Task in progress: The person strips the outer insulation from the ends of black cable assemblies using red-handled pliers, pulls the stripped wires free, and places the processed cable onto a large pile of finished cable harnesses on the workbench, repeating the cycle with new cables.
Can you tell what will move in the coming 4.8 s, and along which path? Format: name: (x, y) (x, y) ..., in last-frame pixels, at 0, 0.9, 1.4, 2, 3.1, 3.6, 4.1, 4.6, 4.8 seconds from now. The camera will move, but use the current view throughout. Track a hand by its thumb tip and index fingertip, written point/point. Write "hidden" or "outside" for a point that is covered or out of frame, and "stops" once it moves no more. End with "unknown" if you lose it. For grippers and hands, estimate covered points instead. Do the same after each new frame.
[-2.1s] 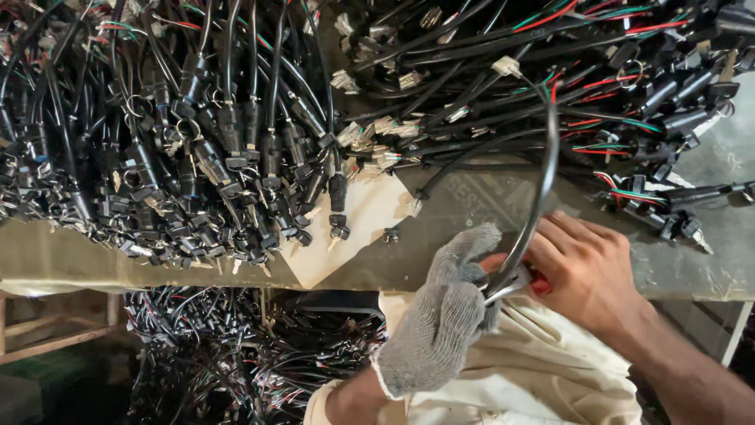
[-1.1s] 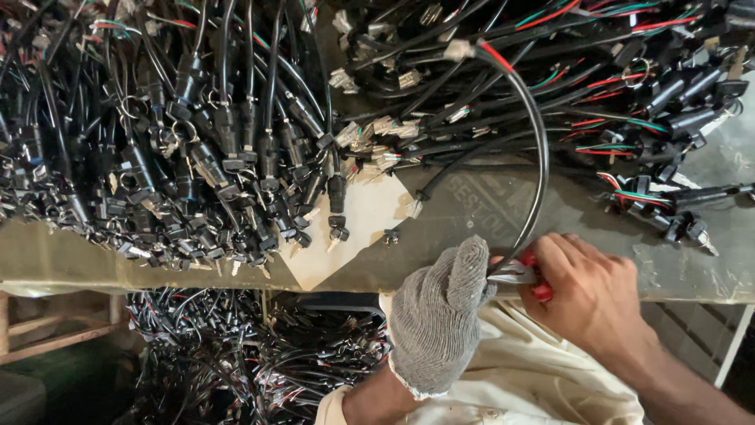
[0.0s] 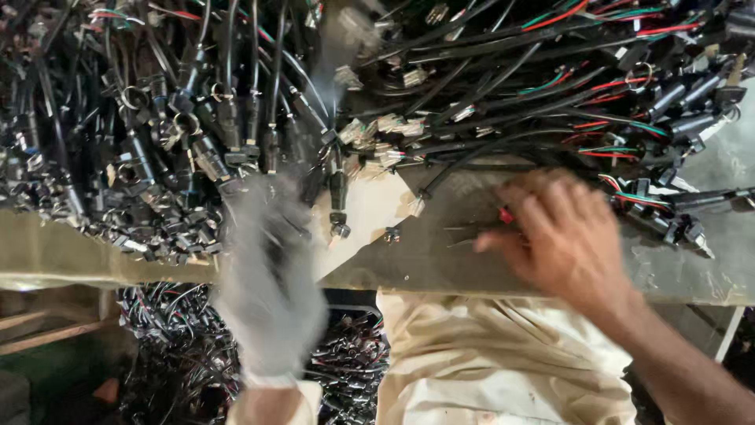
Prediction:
red-handled pliers: (505, 224) (516, 205) stops
black ignition switch cable 2: hidden (706, 129) (598, 201) (470, 315) (433, 229) (418, 246) (460, 220) (430, 311) (438, 246)
left hand: (293, 216)/(269, 160) (555, 234)/(537, 157) (477, 216)/(492, 195) (430, 309)/(456, 287) (493, 248)/(485, 221) (501, 270)/(479, 237) (510, 280)/(499, 227) (499, 344)/(511, 307) (500, 297)/(506, 293)
right hand: (482, 242)/(507, 186) outside (632, 214)/(574, 226) (458, 322)/(457, 292) (529, 250)/(506, 235) (523, 262)/(499, 222) (503, 265)/(489, 271) (517, 333)/(469, 296) (504, 302)/(488, 267)

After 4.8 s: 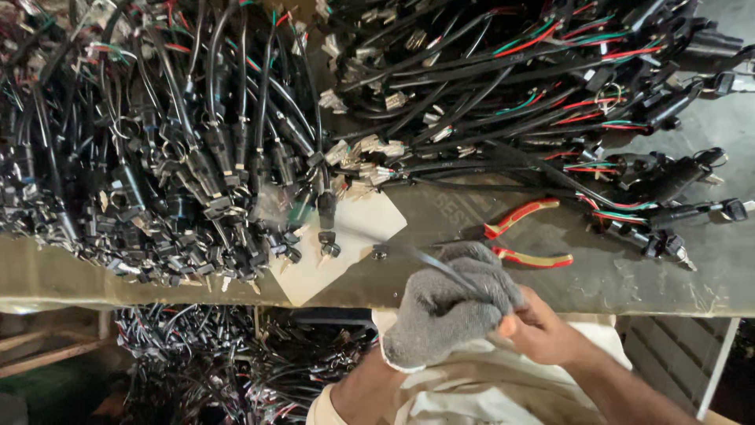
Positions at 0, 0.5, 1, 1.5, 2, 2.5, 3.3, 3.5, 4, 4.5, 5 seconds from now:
red-handled pliers: (505, 240) (493, 243) (522, 277) (517, 283) (506, 280) (517, 292) (510, 278) (511, 289) (511, 284) (506, 272) (483, 252)
black ignition switch cable 2: (436, 267) (435, 201) (527, 227) (537, 242) (526, 211) (514, 210) (561, 270) (543, 260) (535, 218) (522, 239) (328, 227)
left hand: (498, 320)/(503, 316) (434, 251)/(442, 237) (480, 309)/(489, 278) (470, 305)/(477, 255) (487, 311)/(457, 252) (456, 311)/(456, 268) (509, 361)/(504, 282) (503, 337)/(481, 261) (478, 310)/(449, 256) (476, 322)/(473, 256) (327, 289)/(289, 257)
right hand: (502, 318)/(486, 283) (485, 282)/(495, 220) (516, 289)/(504, 252) (508, 284)/(513, 258) (500, 296)/(497, 263) (515, 300)/(527, 279) (472, 288)/(496, 265) (493, 293)/(496, 265) (504, 292)/(502, 260) (483, 270)/(484, 248) (461, 279)/(483, 225)

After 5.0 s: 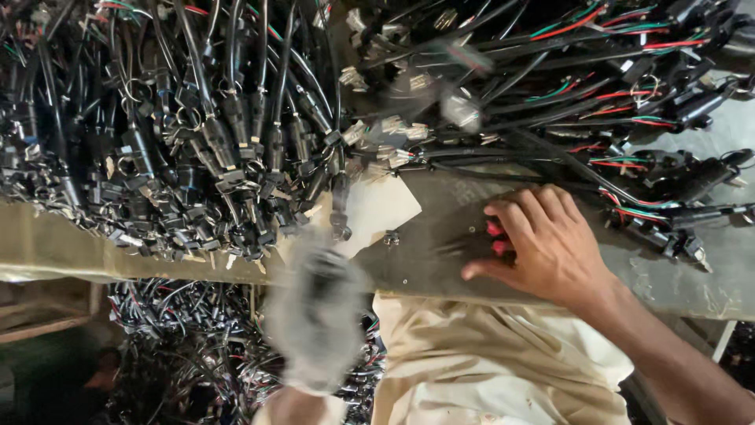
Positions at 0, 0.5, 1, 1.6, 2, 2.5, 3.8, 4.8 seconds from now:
red-handled pliers: (498, 238) (514, 230) stops
black ignition switch cable 3: hidden (634, 124) (708, 242) (475, 295) (610, 374) (606, 320) (446, 205) (488, 179)
left hand: (342, 264)/(307, 229) (482, 249)/(466, 202) (568, 298)/(580, 278) (417, 259)/(459, 247) (594, 371)/(592, 312) (536, 324)/(540, 336) (498, 270)/(496, 234) (496, 268)/(505, 233)
right hand: (471, 264)/(498, 211) (665, 150)/(673, 139) (749, 251)/(684, 259) (471, 317)/(484, 315) (633, 363)/(576, 338) outside (511, 268)/(497, 249) (514, 260)/(509, 237)

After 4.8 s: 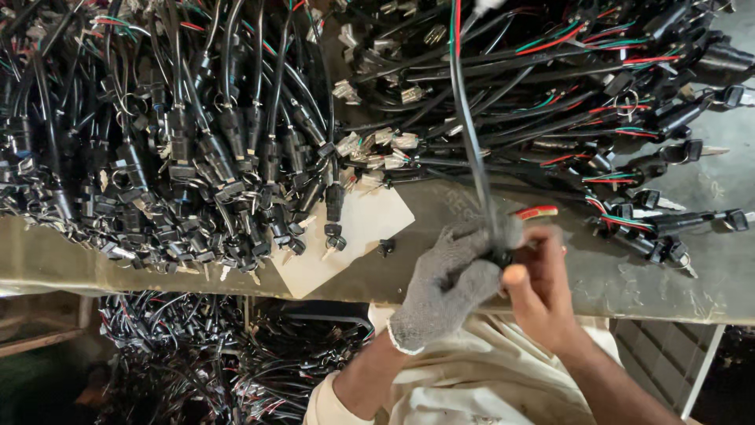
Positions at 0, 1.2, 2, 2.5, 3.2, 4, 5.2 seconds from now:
red-handled pliers: (521, 230) (523, 272) (521, 279) (513, 280) (494, 241) (511, 230) (511, 230)
black ignition switch cable 3: (484, 189) (544, 243) (543, 212) (552, 236) (232, 132) hidden hidden
black ignition switch cable 4: hidden hidden hidden hidden hidden (684, 231) (638, 365)
left hand: (494, 280)/(501, 244) (489, 311)/(490, 240) (474, 282)/(473, 240) (498, 327)/(490, 262) (257, 214)/(198, 167) (511, 278)/(531, 270) (568, 366)/(569, 338)
right hand: (511, 270)/(506, 247) (494, 269)/(523, 254) (516, 295)/(527, 273) (486, 281)/(497, 259) (490, 226)/(510, 180) (719, 236)/(638, 284) outside/(735, 341)

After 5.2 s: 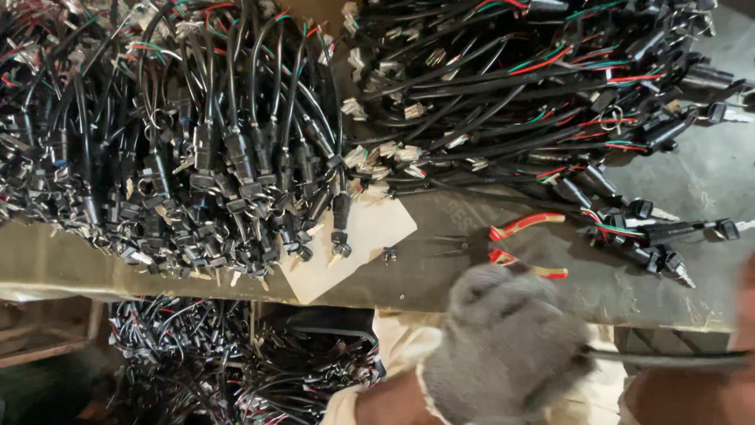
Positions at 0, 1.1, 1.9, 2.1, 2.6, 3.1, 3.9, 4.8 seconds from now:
red-handled pliers: (505, 243) (505, 243) (505, 243) (505, 243) (505, 243) (512, 243) (522, 275) (517, 287)
black ignition switch cable 4: (631, 359) (427, 275) (432, 286) (426, 292) (446, 224) (481, 195) (508, 219) (549, 199)
left hand: (569, 369)/(570, 340) (493, 290)/(472, 263) (504, 295)/(506, 260) (503, 331)/(517, 304) (494, 281)/(500, 255) (470, 276)/(478, 254) (494, 324)/(479, 248) (469, 287)/(469, 242)
right hand: outside/(706, 321) (513, 292)/(501, 253) (509, 300)/(499, 287) (498, 314)/(486, 296) (505, 271)/(503, 251) (502, 267)/(519, 237) (507, 280)/(508, 247) (516, 301)/(524, 278)

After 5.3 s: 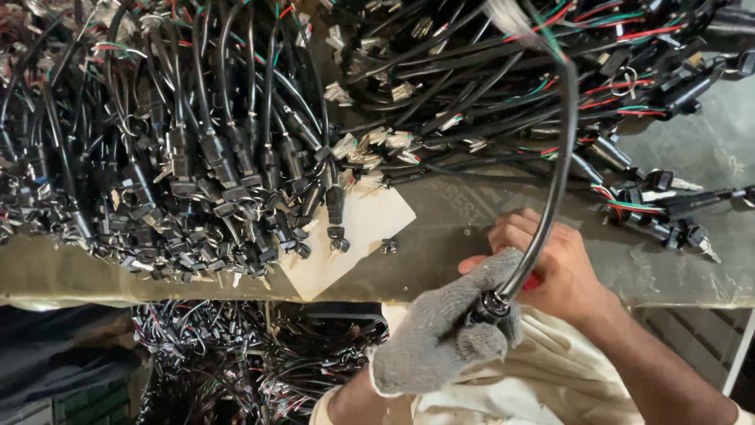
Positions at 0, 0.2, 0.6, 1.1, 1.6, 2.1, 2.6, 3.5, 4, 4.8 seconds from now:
red-handled pliers: (528, 274) (526, 272) (490, 231) (508, 222) stops
black ignition switch cable 4: (549, 218) (541, 205) (131, 140) hidden hidden hidden hidden hidden hidden hidden
black ignition switch cable 5: hidden hidden hidden (639, 241) (680, 157) (704, 308) (526, 303) (675, 377) (492, 185) (428, 268)
black ignition switch cable 6: hidden hidden hidden hidden (557, 232) (520, 3) (497, 52) stops
left hand: (499, 331)/(509, 262) (496, 318)/(498, 253) (162, 204)/(96, 157) (618, 309)/(586, 228) (566, 268)/(551, 205) (635, 204)/(625, 100) (516, 274)/(532, 285) (617, 374)/(626, 357) (471, 268)/(501, 242) (505, 290)/(466, 245)
right hand: (487, 277)/(505, 250) (496, 277)/(506, 249) (477, 215)/(490, 179) (711, 254)/(685, 230) (726, 156)/(682, 156) outside (598, 328)/(551, 338) (703, 341)/(697, 269) (513, 271)/(486, 224) (524, 276)/(509, 241)

